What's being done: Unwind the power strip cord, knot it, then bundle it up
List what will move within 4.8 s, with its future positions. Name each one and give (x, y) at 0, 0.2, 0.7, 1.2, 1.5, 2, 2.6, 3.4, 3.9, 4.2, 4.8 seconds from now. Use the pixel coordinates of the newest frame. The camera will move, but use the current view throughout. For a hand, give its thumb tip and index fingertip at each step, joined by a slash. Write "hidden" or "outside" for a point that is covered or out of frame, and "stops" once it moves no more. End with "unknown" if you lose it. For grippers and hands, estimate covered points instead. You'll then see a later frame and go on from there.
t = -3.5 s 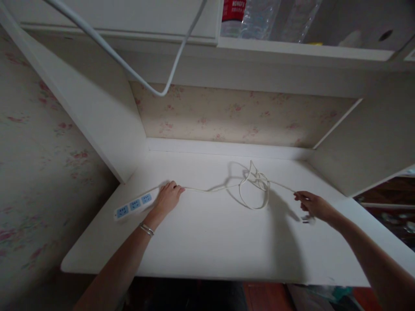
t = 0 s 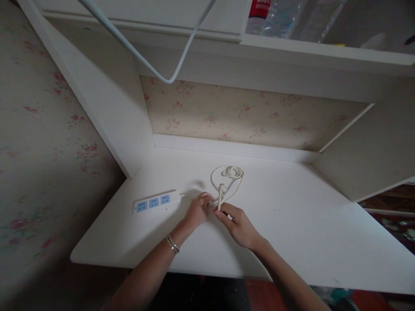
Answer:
white power strip with blue sockets and cord: (156, 201) (156, 202) (153, 203) (153, 205) (155, 204) (158, 205) (132, 199) (133, 193) (127, 194) (128, 194) (156, 195)
left hand: (210, 204)/(216, 204) (186, 197)/(193, 193) (191, 198)/(190, 197) (191, 204)/(192, 202) (194, 200)/(194, 200) (198, 205)/(198, 201) (177, 189)/(174, 192) (222, 210)/(215, 213) (199, 183)/(196, 186) (192, 183)/(191, 186) (223, 191)/(225, 187)
right hand: (217, 212)/(215, 218) (205, 211)/(205, 218) (193, 205)/(192, 209) (220, 210)/(220, 214) (220, 212)/(215, 201) (201, 205)/(197, 203) (292, 188)/(290, 190) (270, 194)/(269, 198) (317, 202)/(315, 206) unknown

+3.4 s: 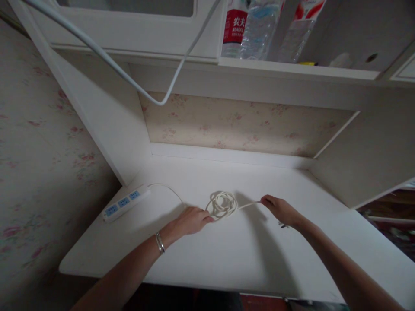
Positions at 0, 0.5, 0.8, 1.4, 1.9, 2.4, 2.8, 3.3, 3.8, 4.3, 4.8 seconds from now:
white power strip with blue sockets and cord: (126, 201) (120, 202) (121, 202) (148, 203) (149, 206) (156, 210) (156, 211) (135, 210) (136, 204) (141, 206) (143, 206)
left hand: (213, 218)/(207, 221) (192, 191)/(190, 194) (186, 190)/(185, 194) (215, 198)/(218, 195) (188, 204)/(192, 206) (195, 202)/(199, 194) (200, 206)/(206, 198) (188, 203)/(184, 207) (181, 186)/(179, 190) (180, 185)/(181, 188) (183, 185)/(185, 188)
right hand: (261, 202)/(261, 206) (309, 210)/(308, 214) unknown

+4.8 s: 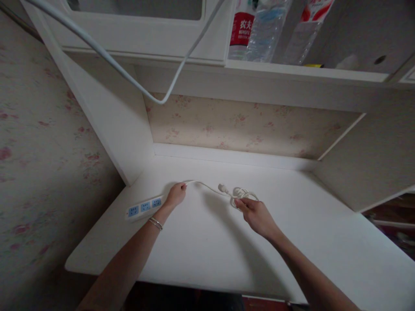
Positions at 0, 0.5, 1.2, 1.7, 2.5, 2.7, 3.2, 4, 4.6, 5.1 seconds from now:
white power strip with blue sockets and cord: (147, 206) (160, 212) (161, 215) (159, 216) (140, 199) (145, 200) (152, 203) (161, 210) (162, 212) (153, 209)
left hand: (186, 186)/(188, 188) (196, 184)/(201, 192) (199, 189)/(201, 190) (202, 187)/(203, 200) (186, 178)/(180, 188) (185, 177)/(182, 186) (192, 185)/(193, 187) (202, 195)/(202, 187) (206, 196)/(208, 201) (200, 192)/(198, 202)
right hand: (236, 201)/(237, 211) (198, 187)/(195, 194) (207, 189)/(205, 187) (207, 195)/(205, 191) (282, 217)/(275, 218) (265, 236)/(257, 237) (210, 201)/(217, 207) (207, 194)/(205, 194) (212, 198)/(210, 201) (228, 203)/(229, 206)

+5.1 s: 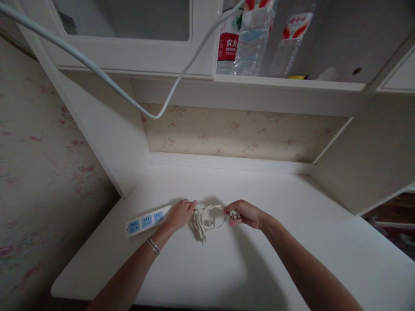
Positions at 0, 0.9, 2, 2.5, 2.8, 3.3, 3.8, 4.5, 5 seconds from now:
white power strip with blue sockets and cord: (148, 221) (163, 211) (164, 217) (163, 220) (164, 219) (163, 221) (164, 226) (169, 225) (168, 224)
left hand: (196, 201)/(195, 212) (203, 201)/(202, 205) (193, 207)/(194, 205) (195, 205)/(193, 204) (196, 207)/(197, 205) (194, 213)/(196, 208) (196, 214)/(200, 207) (202, 204)/(203, 208) (200, 204)/(203, 207)
right hand: (225, 212)/(226, 215) (219, 269)/(223, 268) unknown

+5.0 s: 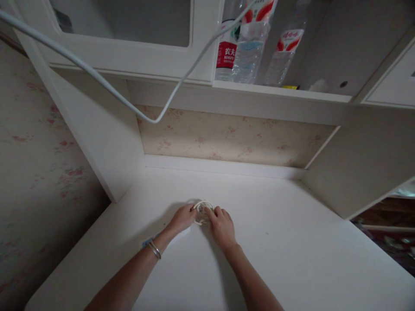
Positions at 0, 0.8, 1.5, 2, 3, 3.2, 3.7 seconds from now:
white power strip with blue sockets and cord: (162, 232) (171, 238) (177, 238) (180, 236) (188, 225) (186, 221) (157, 230)
left hand: (196, 209)/(198, 212) (199, 206)/(201, 208) (199, 212)/(201, 208) (199, 211)/(197, 205) (189, 225)/(197, 211) (189, 221)/(193, 209) (177, 198)/(176, 191)
right hand: (214, 218)/(206, 208) (209, 206)/(208, 205) (209, 215)/(202, 205) (201, 220)/(198, 212) unknown

